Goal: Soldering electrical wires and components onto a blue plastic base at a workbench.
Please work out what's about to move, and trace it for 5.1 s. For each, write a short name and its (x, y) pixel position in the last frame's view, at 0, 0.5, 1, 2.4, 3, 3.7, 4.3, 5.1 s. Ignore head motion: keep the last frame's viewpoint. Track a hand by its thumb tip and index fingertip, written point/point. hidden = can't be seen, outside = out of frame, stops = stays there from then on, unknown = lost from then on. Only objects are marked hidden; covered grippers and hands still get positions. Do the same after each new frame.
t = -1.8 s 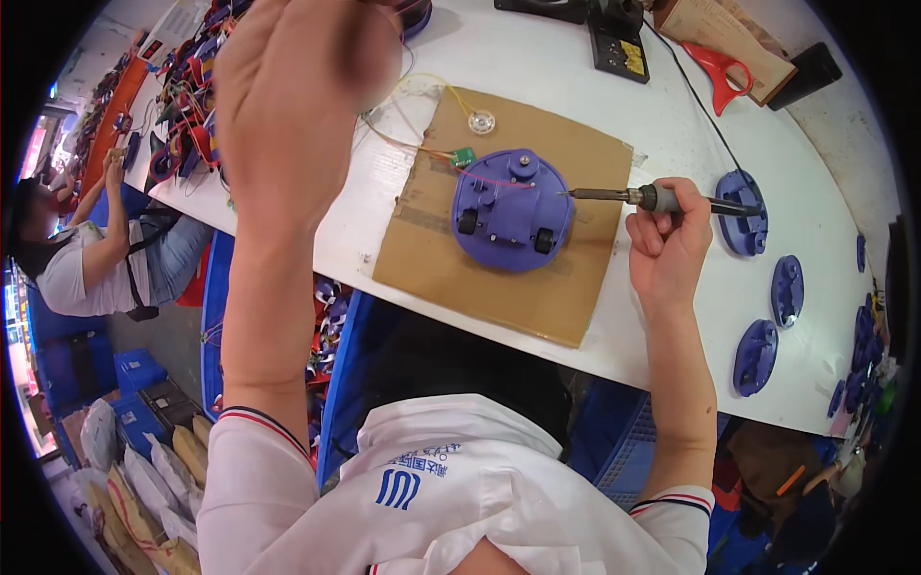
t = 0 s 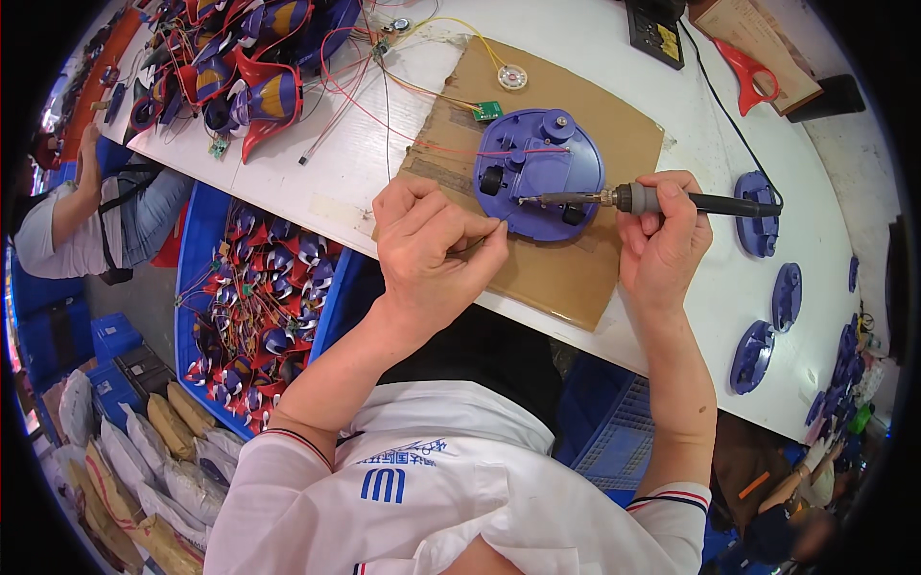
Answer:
soldering iron with grey and black handle: (638, 198) (639, 198) (639, 200) hidden (678, 188) (703, 184) (694, 182) (668, 182)
round blue plastic base with wheels: (538, 174) (538, 174) (538, 174) (538, 174) (538, 174) (538, 174) (504, 67) outside
red, purple and yellow wired toy shell: (269, 98) (269, 98) (269, 98) (269, 98) (269, 98) (263, 91) (451, 55) outside
left hand: (484, 229)/(484, 240) (487, 226)/(483, 235) (489, 228)/(485, 237) (488, 228)/(486, 240) (524, 236)/(525, 169) (324, 71)/(271, 48) (468, 93)/outside outside

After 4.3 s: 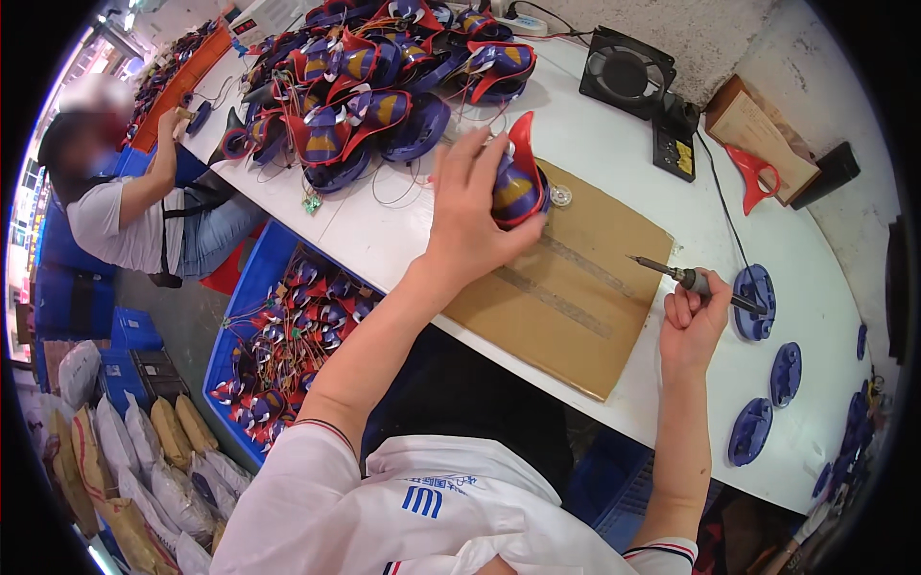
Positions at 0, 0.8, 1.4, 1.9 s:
soldering iron with grey and black handle: (694, 280) (672, 283) (656, 284) (641, 269)
round blue plastic base with wheels: (554, 194) (510, 55) hidden hidden
red, purple and yellow wired toy shell: (518, 181) (477, 42) hidden hidden
left hand: (525, 209)/(488, 129) (520, 94)/(471, 17) (681, 116)/(682, 73) (774, 415)/(795, 354)

